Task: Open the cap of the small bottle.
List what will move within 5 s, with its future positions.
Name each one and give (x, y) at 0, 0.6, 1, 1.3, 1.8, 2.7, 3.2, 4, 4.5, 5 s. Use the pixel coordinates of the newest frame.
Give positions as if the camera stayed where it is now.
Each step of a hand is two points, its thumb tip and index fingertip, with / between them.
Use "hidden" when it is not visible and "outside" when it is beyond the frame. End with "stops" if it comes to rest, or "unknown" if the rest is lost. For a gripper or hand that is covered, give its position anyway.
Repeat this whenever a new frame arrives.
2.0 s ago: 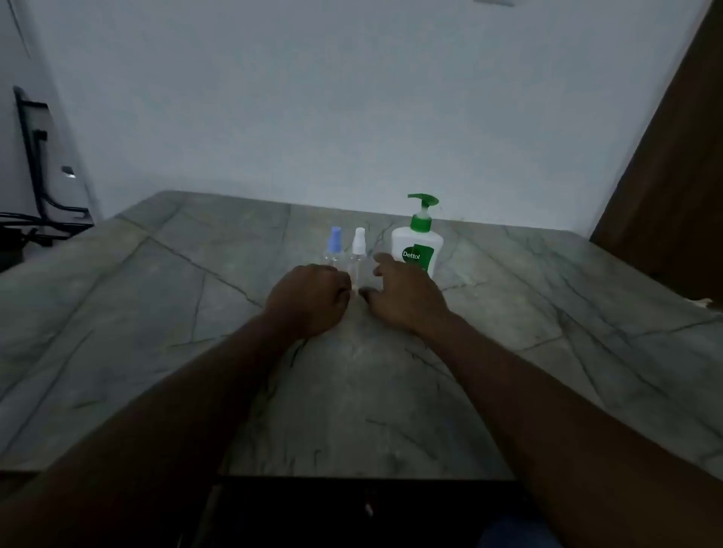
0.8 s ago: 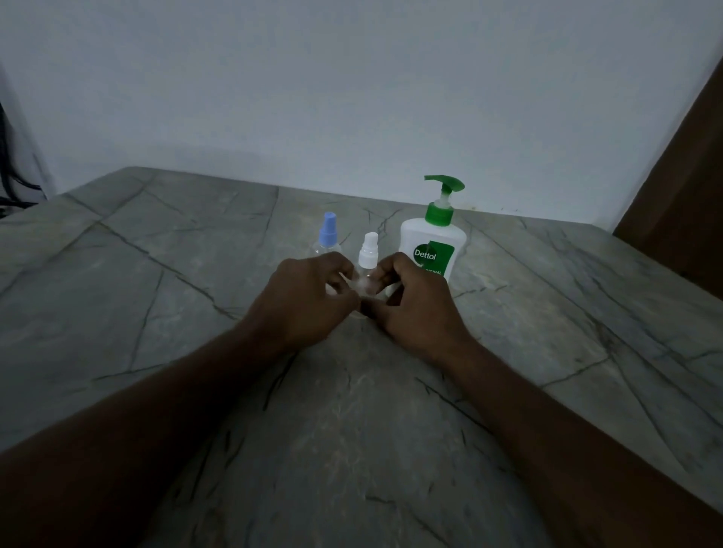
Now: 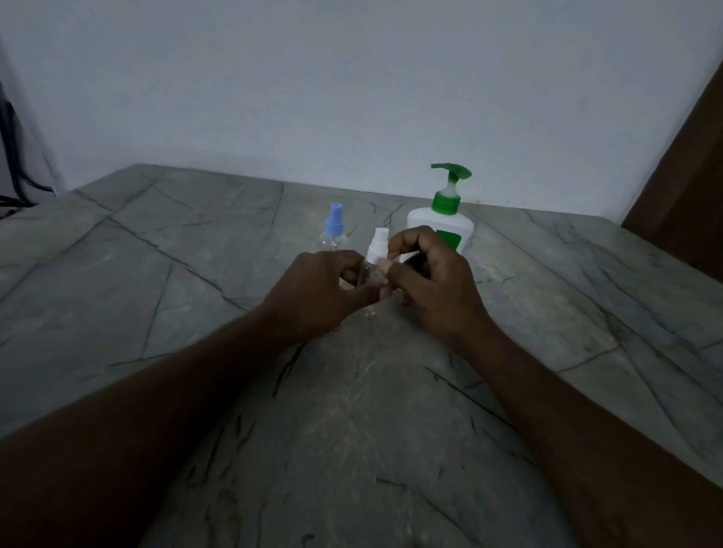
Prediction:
white spray cap with tube: (378, 245) (386, 248) (383, 248) (389, 249) (391, 249) (399, 247) (397, 244) (407, 246) (434, 223) (434, 221)
left hand: (388, 287)/(371, 277) (394, 299)/(381, 275) (393, 300)/(380, 282) (394, 303)/(385, 280) (395, 305)/(385, 282) (394, 299)/(379, 289) (396, 296)/(373, 290) (393, 299)/(378, 285) (396, 297)/(380, 280) (394, 292)/(375, 269)
right hand: (383, 263)/(391, 252) (374, 257)/(398, 258) (378, 256)/(383, 254) (373, 261)/(397, 238) (374, 258)/(399, 252) (395, 255)/(393, 247) (391, 253)/(393, 250) (398, 249)/(395, 242) (430, 224)/(422, 219) (432, 224)/(423, 217)

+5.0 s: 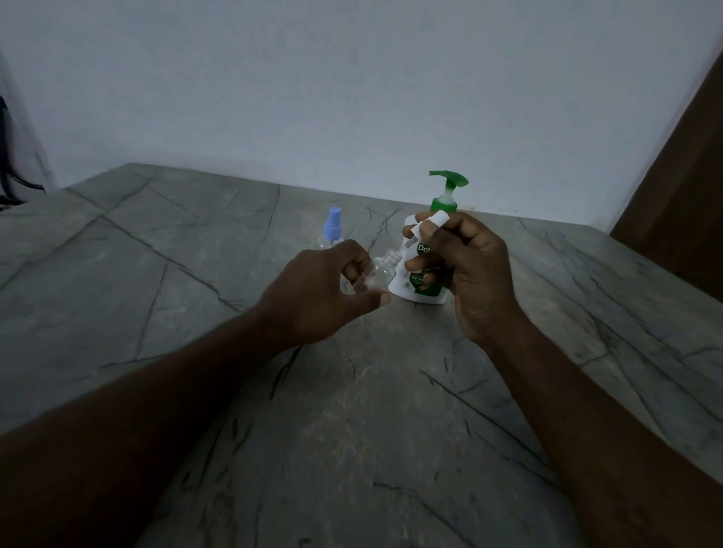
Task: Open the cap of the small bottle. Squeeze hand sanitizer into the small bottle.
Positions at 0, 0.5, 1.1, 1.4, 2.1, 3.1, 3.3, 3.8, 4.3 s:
small clear plastic bottle: (376, 278) (376, 277) (352, 237) (354, 237) (353, 237) (361, 245) (372, 251) (394, 226) (406, 197)
white spray cap with tube: (430, 225) (430, 224) (431, 230) (387, 285) (383, 288) (384, 278) stops
left hand: (390, 294)/(372, 272) (389, 293)/(371, 273) (362, 243)/(341, 241) (365, 245)/(343, 241) (365, 245)/(342, 242) (376, 254)/(353, 248) (389, 261)/(364, 250) (409, 233)/(393, 221) (405, 202)/(410, 181)
right hand: (428, 228)/(419, 221) (427, 228)/(420, 222) (432, 226)/(443, 228) (379, 285)/(397, 278) (386, 287)/(395, 287) (409, 251)/(412, 255) (437, 225)/(435, 242) (504, 146)/(482, 173) (437, 131)/(437, 172)

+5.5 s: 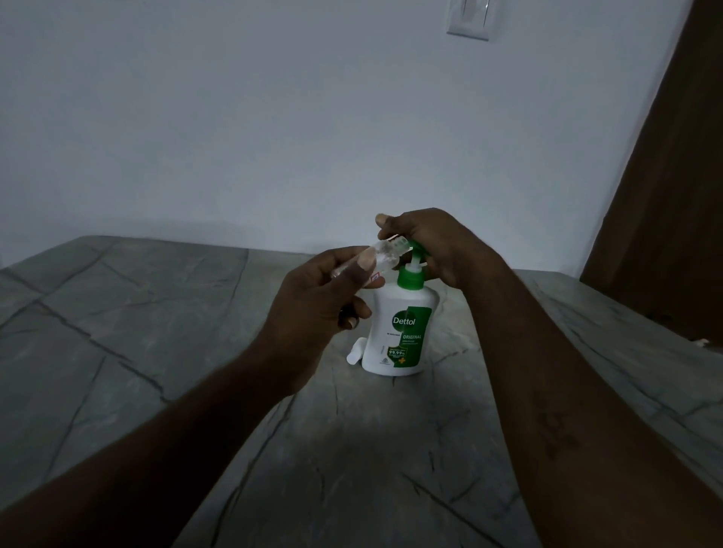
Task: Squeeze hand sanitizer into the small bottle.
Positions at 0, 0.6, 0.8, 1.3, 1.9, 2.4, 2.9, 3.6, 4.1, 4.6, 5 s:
small clear plastic bottle: (374, 258) (367, 270) stops
left hand: (367, 259)/(373, 253) (343, 252)/(360, 272) (345, 257)/(364, 278) (344, 257)/(362, 281) (342, 254)/(365, 272) (333, 248)/(359, 275) (351, 266)/(360, 274) (355, 281)/(353, 270) (341, 267)/(352, 269) (336, 262)/(358, 273) (334, 261)/(358, 275)
right hand: (376, 227)/(378, 240) (371, 244)/(379, 256) (369, 216)/(381, 242) (365, 245)/(382, 258) (381, 177)/(381, 228) (358, 240)/(375, 253) (370, 217)/(380, 236) (367, 215)/(381, 238) (368, 238)/(376, 253) (368, 215)/(381, 238) (367, 243)/(378, 253)

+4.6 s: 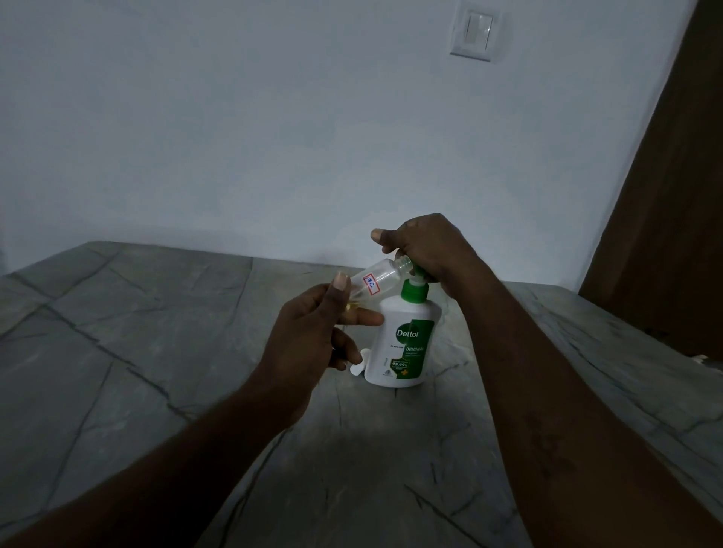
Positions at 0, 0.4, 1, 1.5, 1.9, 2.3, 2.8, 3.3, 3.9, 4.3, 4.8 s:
right hand: (373, 228)/(385, 250) (372, 255)/(382, 265) (375, 234)/(384, 255) (369, 246)/(381, 262) (371, 245)/(383, 261) (372, 233)/(384, 253) (380, 258)/(388, 269) (375, 247)/(384, 266) (376, 243)/(385, 264) (375, 247)/(384, 266) (377, 256)/(384, 267)

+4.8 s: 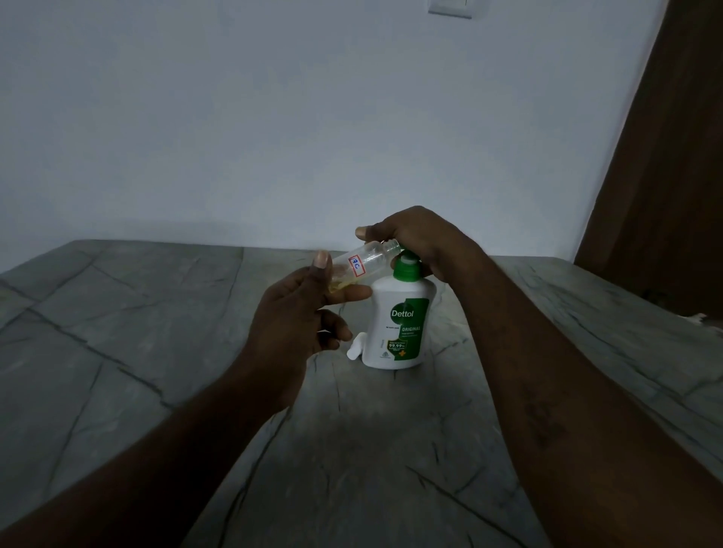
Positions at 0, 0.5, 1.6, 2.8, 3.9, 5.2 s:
left hand: (323, 255)/(351, 266) (323, 251)/(350, 263) (336, 262)/(357, 272) (324, 261)/(355, 275) stops
right hand: (359, 234)/(368, 244) (359, 216)/(369, 238) (362, 233)/(366, 246) (359, 216)/(367, 232) (361, 236)/(364, 246) (355, 235)/(360, 248)

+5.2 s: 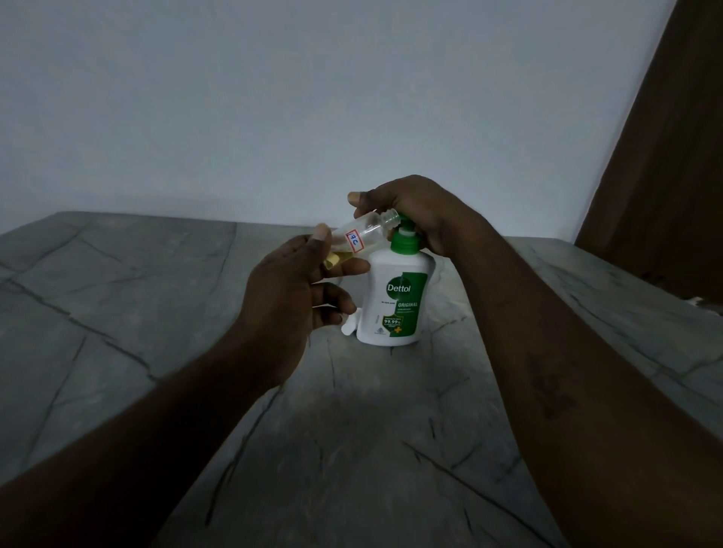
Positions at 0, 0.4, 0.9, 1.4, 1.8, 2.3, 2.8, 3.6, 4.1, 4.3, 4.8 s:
left hand: (324, 229)/(348, 241) (329, 235)/(352, 238) (336, 246)/(351, 237) (331, 249)/(345, 241) (332, 244)/(347, 234) (347, 260)/(355, 245) (352, 258)/(361, 244) (352, 255)/(361, 241) (343, 256)/(357, 243) (341, 259)/(358, 243) (339, 262)/(355, 247)
right hand: (352, 206)/(357, 221) (353, 195)/(362, 214) (354, 176)/(375, 205) (349, 200)/(364, 215) (356, 185)/(372, 208) (358, 207)/(365, 219) (358, 186)/(373, 208) (362, 191)/(373, 210) (359, 186)/(371, 210) (360, 185)/(372, 210) (361, 188)/(370, 216)

